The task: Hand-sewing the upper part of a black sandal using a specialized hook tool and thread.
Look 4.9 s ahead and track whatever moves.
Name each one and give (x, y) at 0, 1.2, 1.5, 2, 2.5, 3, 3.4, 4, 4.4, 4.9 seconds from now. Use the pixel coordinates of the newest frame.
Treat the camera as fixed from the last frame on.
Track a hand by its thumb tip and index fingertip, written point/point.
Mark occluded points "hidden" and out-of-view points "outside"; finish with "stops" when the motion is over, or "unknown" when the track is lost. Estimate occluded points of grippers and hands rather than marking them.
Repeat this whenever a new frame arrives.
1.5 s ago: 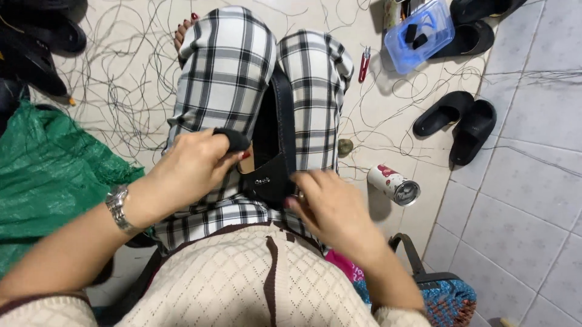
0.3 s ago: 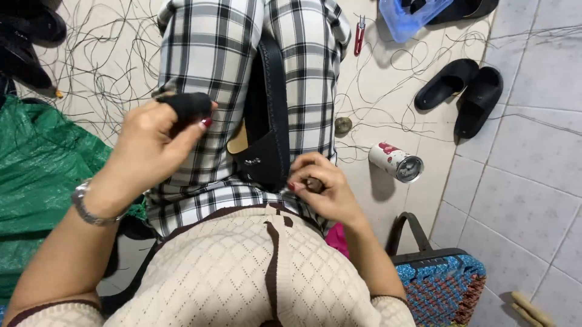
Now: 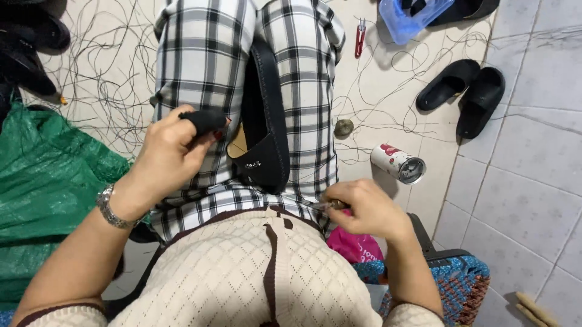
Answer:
black slide sandal with logo: (263, 123) (263, 123) (263, 123) (269, 117) (270, 113) (273, 114) (267, 114) (262, 122) (259, 120) (262, 124)
wooden-handled hook awl: (331, 204) (323, 182) (314, 170) (310, 176) (302, 175) (302, 179) (305, 178) (317, 200) stops
black sewing thread: (233, 134) (230, 184) hidden hidden hidden hidden hidden hidden hidden hidden
left hand: (210, 138)/(220, 124) (214, 187)/(197, 199) (229, 112)/(251, 127) (264, 160)/(235, 163) (277, 153)/(255, 159) (273, 155)/(250, 162) (268, 152)/(243, 158) (221, 161)/(199, 162) (206, 186)/(222, 177) (227, 154)/(241, 139)
right hand: (328, 208)/(330, 209) (300, 181)/(302, 188) (294, 181)/(294, 179) (310, 192)/(291, 171) (315, 199)/(293, 175) (318, 196)/(299, 177) (302, 192)/(290, 177) (262, 134)/(283, 74) (272, 123)/(277, 60) (268, 122)/(276, 56)

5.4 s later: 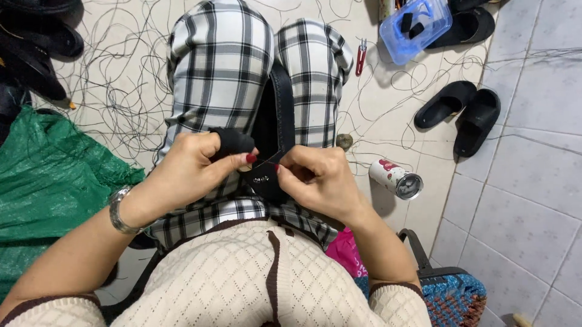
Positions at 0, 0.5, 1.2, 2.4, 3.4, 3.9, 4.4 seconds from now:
wooden-handled hook awl: (326, 219) (295, 201) (319, 204) hidden (320, 206) (366, 152) (342, 142)
black sewing thread: (266, 163) (251, 156) (232, 147) (209, 154) (241, 191) hidden hidden
left hand: (253, 158)/(254, 151) (253, 163)/(254, 168) (207, 141)/(214, 131) unknown
right hand: (278, 170)/(277, 172) (292, 205)/(290, 190) (306, 205)/(310, 186) (535, 235)/(571, 235) (297, 199)/(295, 199) (367, 158)/(365, 149) (343, 148)/(341, 130)

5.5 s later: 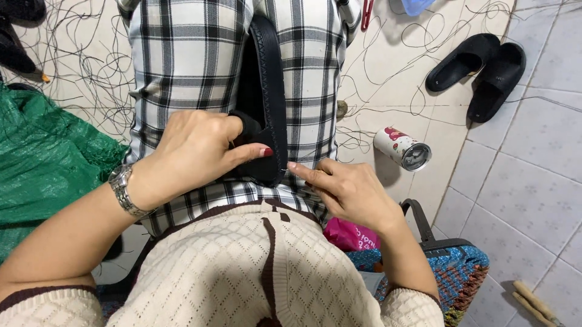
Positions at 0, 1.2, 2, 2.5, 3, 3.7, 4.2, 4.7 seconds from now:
black slide sandal with logo: (262, 102) (259, 99) (315, 126) (253, 118) stops
wooden-handled hook awl: (314, 173) (299, 170) (333, 188) (333, 188) (296, 187) (317, 191) hidden hidden
black sewing thread: hidden hidden hidden (243, 154) (233, 145) (220, 133) (210, 136) (178, 139)
left hand: (267, 151)/(215, 151) (269, 151)/(238, 150) (232, 218)/(224, 217) (228, 161)/(239, 148) (238, 159)/(235, 159) (201, 138)/(211, 118) (168, 128)/(173, 125) (118, 125)/(105, 137)
right hand: (317, 186)/(291, 163) (286, 178)/(285, 144) (322, 127)/(401, 83) (251, 162)/(236, 110) (285, 195)/(282, 179) (302, 195)/(299, 187) (336, 165)/(326, 165) unknown

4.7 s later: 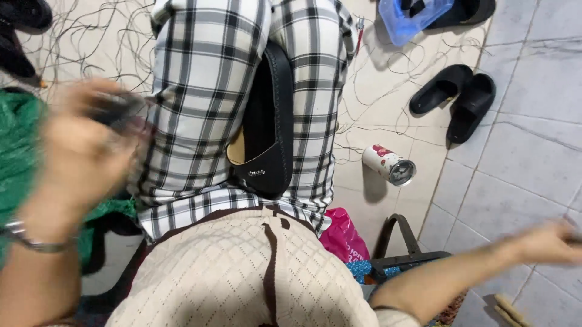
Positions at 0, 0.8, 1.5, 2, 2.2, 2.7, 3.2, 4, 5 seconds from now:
black slide sandal with logo: (266, 124) (266, 124) (276, 115) (278, 114) (277, 111) (274, 109) (269, 121) stops
wooden-handled hook awl: hidden (323, 188) (320, 185) (322, 189) (314, 180) (307, 182) (296, 186) (291, 196) (348, 165)
black sewing thread: (191, 138) (230, 183) hidden hidden hidden hidden hidden (250, 155) (239, 139)
left hand: (136, 121)/(122, 132) (220, 198)/(178, 207) (269, 167)/(226, 165) (280, 164)/(250, 166) (279, 161)/(249, 162) (272, 162)/(241, 162) (248, 162)/(228, 163) (231, 149)/(226, 150) (219, 143)/(229, 132)

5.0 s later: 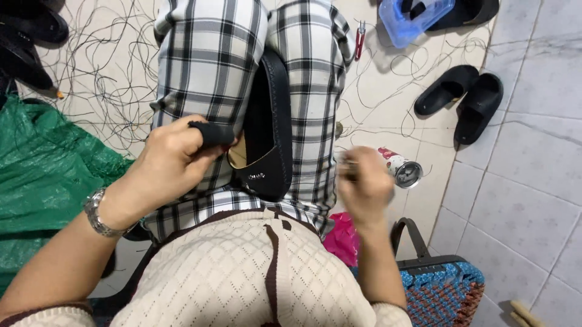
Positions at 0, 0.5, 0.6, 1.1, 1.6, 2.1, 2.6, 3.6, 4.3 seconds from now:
black slide sandal with logo: (265, 130) (265, 130) (265, 130) (265, 130) (265, 130) (265, 130) (270, 122) stops
wooden-handled hook awl: (348, 169) (496, 202) (518, 208) (347, 194) (311, 199) (316, 192) (320, 187) (321, 187) (314, 187)
black sewing thread: (238, 145) (186, 127) (185, 134) (227, 178) (224, 183) hidden hidden hidden hidden
left hand: (219, 149)/(228, 139) (109, 87)/(90, 94) (53, 61)/(42, 40) (208, 188)/(186, 206) (209, 195)/(171, 207) (194, 136)/(170, 150) (268, 164)/(235, 169) (271, 163)/(240, 170) (274, 163)/(246, 166)
right hand: (340, 166)/(338, 160) (450, 168)/(445, 158) (522, 197)/(538, 191) (342, 195)/(338, 173) (291, 188)/(297, 196) (355, 199)/(346, 181) (316, 197)/(297, 180) (319, 196)/(295, 179) (309, 200)/(288, 176)

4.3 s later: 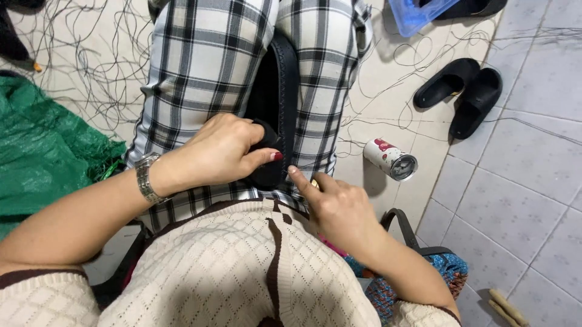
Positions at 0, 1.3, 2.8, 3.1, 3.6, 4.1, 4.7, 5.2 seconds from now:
black slide sandal with logo: (273, 111) (287, 114) (270, 120) stops
wooden-handled hook awl: (316, 183) (339, 179) hidden hidden (295, 193) (352, 202) (321, 205) hidden
black sewing thread: hidden hidden (252, 155) (262, 162) (246, 146) (231, 130) (247, 149) (179, 116)
left hand: (274, 156)/(245, 160) (293, 176)/(269, 177) (239, 153)/(231, 150) (246, 164)/(239, 164) (250, 171)/(245, 175) (207, 127)/(217, 110) (225, 152)/(230, 139) (143, 103)/(116, 107)
right hand: (310, 196)/(288, 170) (386, 151)/(405, 132) (280, 180)/(275, 165) (271, 174)/(268, 164) (293, 204)/(290, 186) (332, 203)/(330, 199) (306, 218)/(305, 216) (400, 158)/(400, 167)

